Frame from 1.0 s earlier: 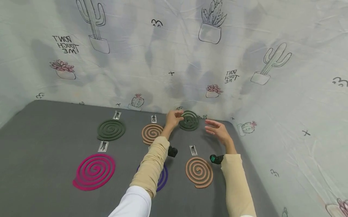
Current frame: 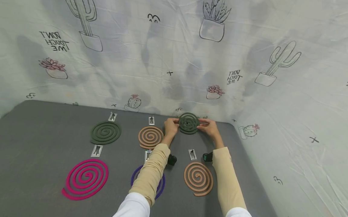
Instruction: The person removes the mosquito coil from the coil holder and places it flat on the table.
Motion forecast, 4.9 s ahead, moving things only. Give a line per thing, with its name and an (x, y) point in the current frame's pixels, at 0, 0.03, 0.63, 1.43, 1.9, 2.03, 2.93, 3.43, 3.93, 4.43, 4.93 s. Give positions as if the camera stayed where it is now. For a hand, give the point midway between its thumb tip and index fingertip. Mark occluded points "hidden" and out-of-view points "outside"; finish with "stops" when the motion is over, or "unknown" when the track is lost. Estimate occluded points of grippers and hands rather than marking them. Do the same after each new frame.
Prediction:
dark green spiral mosquito coil: (189, 123) (189, 123) (189, 123) (192, 121) (196, 124) (196, 125) (194, 132) (192, 134) (190, 134) (189, 135) hidden
left hand: (177, 121) (177, 122) (177, 121) (181, 121) (185, 124) (185, 125) (183, 131) (181, 134) stops
right hand: (197, 124) (197, 124) (197, 125) (201, 124) (205, 126) (206, 127) (204, 134) (202, 136) (199, 137) (198, 137) unknown

